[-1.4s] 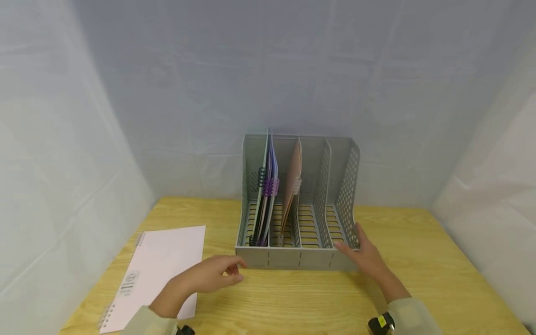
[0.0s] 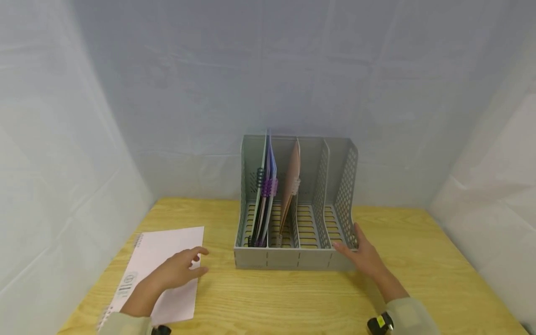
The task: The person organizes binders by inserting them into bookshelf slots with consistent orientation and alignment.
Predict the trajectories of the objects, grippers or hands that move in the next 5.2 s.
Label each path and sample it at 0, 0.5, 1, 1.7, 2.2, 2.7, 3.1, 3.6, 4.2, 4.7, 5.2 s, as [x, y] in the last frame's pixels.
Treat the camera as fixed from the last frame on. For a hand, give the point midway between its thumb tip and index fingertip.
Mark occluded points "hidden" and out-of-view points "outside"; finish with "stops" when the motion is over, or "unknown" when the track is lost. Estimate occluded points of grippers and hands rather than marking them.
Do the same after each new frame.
left hand: [205, 259] [189, 259] [179, 261] [163, 262] [151, 265] [149, 266] [146, 262] [144, 267] [142, 267] stops

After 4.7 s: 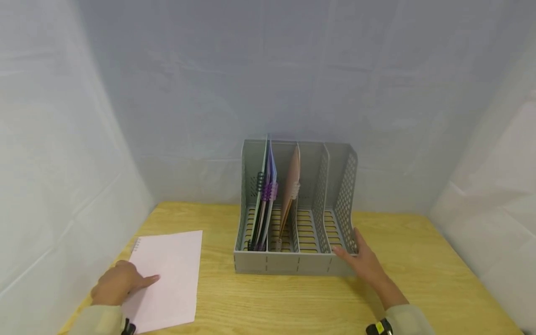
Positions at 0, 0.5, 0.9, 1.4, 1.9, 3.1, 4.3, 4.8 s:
pink spiral notebook: [158, 280] [158, 279] [159, 273] [158, 272] hidden [169, 253] hidden hidden
left hand: [141, 272] [138, 270] [136, 262] [139, 254] unknown

